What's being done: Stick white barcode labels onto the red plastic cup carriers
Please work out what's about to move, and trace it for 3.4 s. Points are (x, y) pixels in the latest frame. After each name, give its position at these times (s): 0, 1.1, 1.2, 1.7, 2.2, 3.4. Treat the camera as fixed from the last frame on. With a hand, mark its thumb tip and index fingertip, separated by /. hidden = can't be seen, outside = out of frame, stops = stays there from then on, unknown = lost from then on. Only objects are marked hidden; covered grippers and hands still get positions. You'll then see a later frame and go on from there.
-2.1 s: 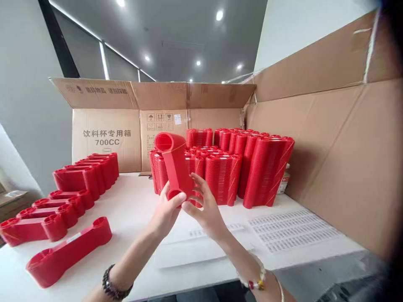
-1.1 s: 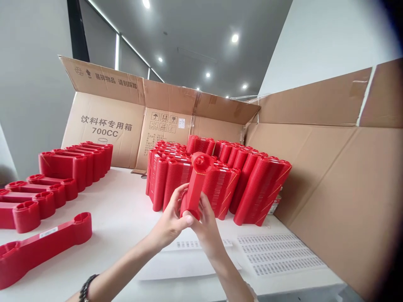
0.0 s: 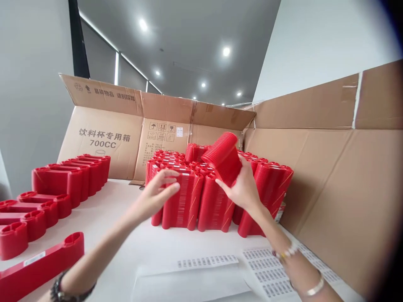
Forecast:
thick bundle of red cup carriers: (224, 159) (202, 153) (203, 153) (204, 153) stops
left hand: (180, 180)/(179, 176) (198, 149)/(198, 150) stops
right hand: (217, 179)/(235, 154) (214, 152)/(206, 142) (214, 151)/(205, 143) (215, 154)/(208, 144) (214, 159)/(210, 145) (212, 154)/(213, 149)

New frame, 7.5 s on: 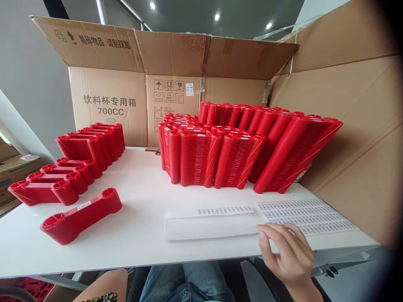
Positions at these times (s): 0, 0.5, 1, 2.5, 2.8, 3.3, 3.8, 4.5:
right hand: (263, 228)/(257, 230) (265, 236)/(261, 235) (256, 228)/(254, 228) (202, 210)/(198, 209) (194, 210)/(191, 214) (190, 212)/(189, 215) (191, 217)/(191, 216) (194, 213)/(185, 203)

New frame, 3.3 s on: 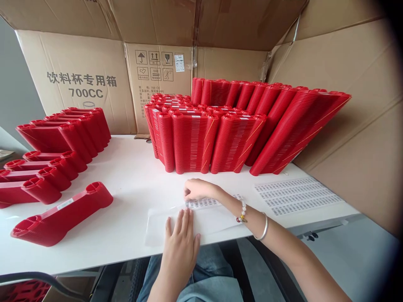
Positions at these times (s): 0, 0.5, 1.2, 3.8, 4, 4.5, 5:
stack of red cup carriers: (64, 215) (64, 215) (64, 215) (144, 184) (146, 182) (146, 182) (144, 179)
white barcode label: hidden hidden hidden hidden (247, 190) (228, 189) (164, 157)
white barcode label: hidden hidden hidden hidden (253, 191) (233, 191) (168, 148)
white barcode label: hidden hidden hidden hidden (260, 193) (240, 189) (175, 147)
left hand: (193, 232)/(193, 213) (193, 231)/(192, 212) (195, 230)/(192, 213) (144, 182)/(144, 179) (146, 181)/(144, 179) (145, 180)/(142, 180) (142, 173)/(138, 180)
right hand: (188, 201)/(187, 203) (188, 205)/(189, 205) (192, 201)/(181, 192) unknown

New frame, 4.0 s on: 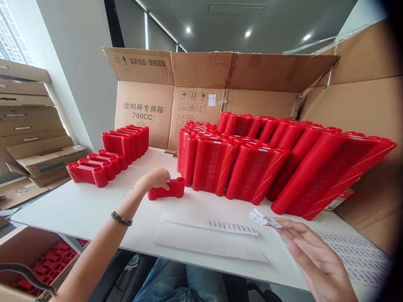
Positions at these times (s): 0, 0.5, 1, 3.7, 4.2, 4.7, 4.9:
thin stack of red cup carriers: hidden hidden hidden hidden (224, 206) (214, 205) (205, 223)
white barcode label: (254, 216) (236, 210) (186, 169) hidden (253, 186) (245, 177) (235, 183)
white barcode label: (259, 217) (241, 213) (191, 163) hidden (275, 189) (262, 179) (253, 182)
white barcode label: (267, 221) (247, 213) (196, 163) hidden (286, 198) (272, 189) (265, 193)
left hand: (167, 189)/(166, 187) (166, 187)/(164, 187) (166, 180)/(162, 185) unknown
right hand: (288, 238)/(276, 226) (258, 226)/(250, 216) (193, 174)/(198, 169) unknown

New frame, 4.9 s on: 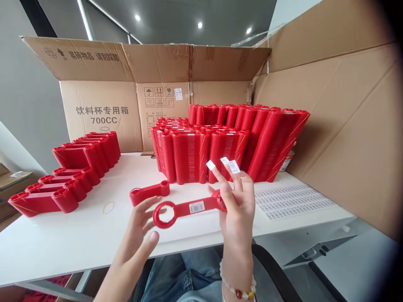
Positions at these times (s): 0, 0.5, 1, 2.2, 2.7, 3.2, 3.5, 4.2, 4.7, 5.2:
thin stack of red cup carriers: (192, 207) (165, 237) (160, 230) (169, 201) (174, 207) (173, 206) (172, 206) (171, 203) (168, 200) (168, 202)
white barcode label: (210, 165) hidden hidden (215, 179) (177, 203) (177, 203) (176, 203) (175, 199) (171, 195) (171, 198)
white barcode label: (225, 161) (175, 178) (224, 174) (224, 174) hidden hidden hidden hidden hidden hidden
white barcode label: (234, 167) (199, 162) (237, 174) (237, 172) (197, 167) (196, 166) (196, 166) (192, 162) (202, 157) (200, 154)
left hand: (156, 219)/(158, 199) (150, 256)/(153, 234) (144, 243)/(144, 226) (157, 204)/(160, 200) (167, 207)/(168, 207) (166, 205)/(169, 204) (167, 205)/(169, 203) (167, 203)/(167, 205) (162, 205)/(160, 202) (164, 205)/(161, 204)
right hand: (223, 181)/(232, 174) (195, 222)/(206, 194) (205, 212)/(225, 200) (214, 199)/(235, 178) (184, 198)/(195, 171) (181, 197)/(194, 170) (181, 196)/(195, 169) (176, 197)/(190, 166) (174, 192)/(201, 160) (175, 189)/(201, 158)

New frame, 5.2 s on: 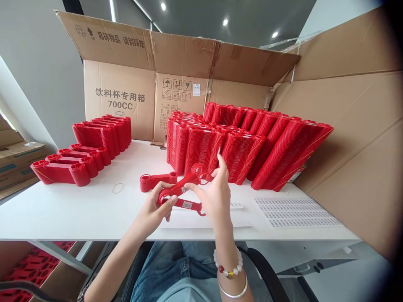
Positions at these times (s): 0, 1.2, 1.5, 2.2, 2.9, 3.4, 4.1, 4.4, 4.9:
thin stack of red cup carriers: (182, 191) (189, 194) (190, 196) (191, 198) (191, 199) (190, 198) stops
white barcode label: (185, 188) (192, 202) (193, 203) hidden hidden hidden hidden hidden hidden
white barcode label: (219, 151) (217, 183) (216, 186) (196, 150) (193, 154) (193, 156) (192, 156) (191, 154) (196, 155)
left hand: (179, 193)/(175, 192) (178, 195)/(180, 194) (179, 194)/(181, 193) (186, 192)/(185, 193) (185, 193)/(184, 194) (185, 192)/(183, 194) (185, 191)/(183, 194) (185, 194)/(183, 194) (189, 197)/(184, 196)
right hand: (189, 180)/(218, 154) (215, 201)/(217, 187) (213, 208)/(216, 191) (196, 179)/(195, 154) (195, 182)/(194, 160) (194, 181)/(194, 161) (194, 180)/(193, 161) (192, 184)/(189, 157) (196, 187)/(196, 159)

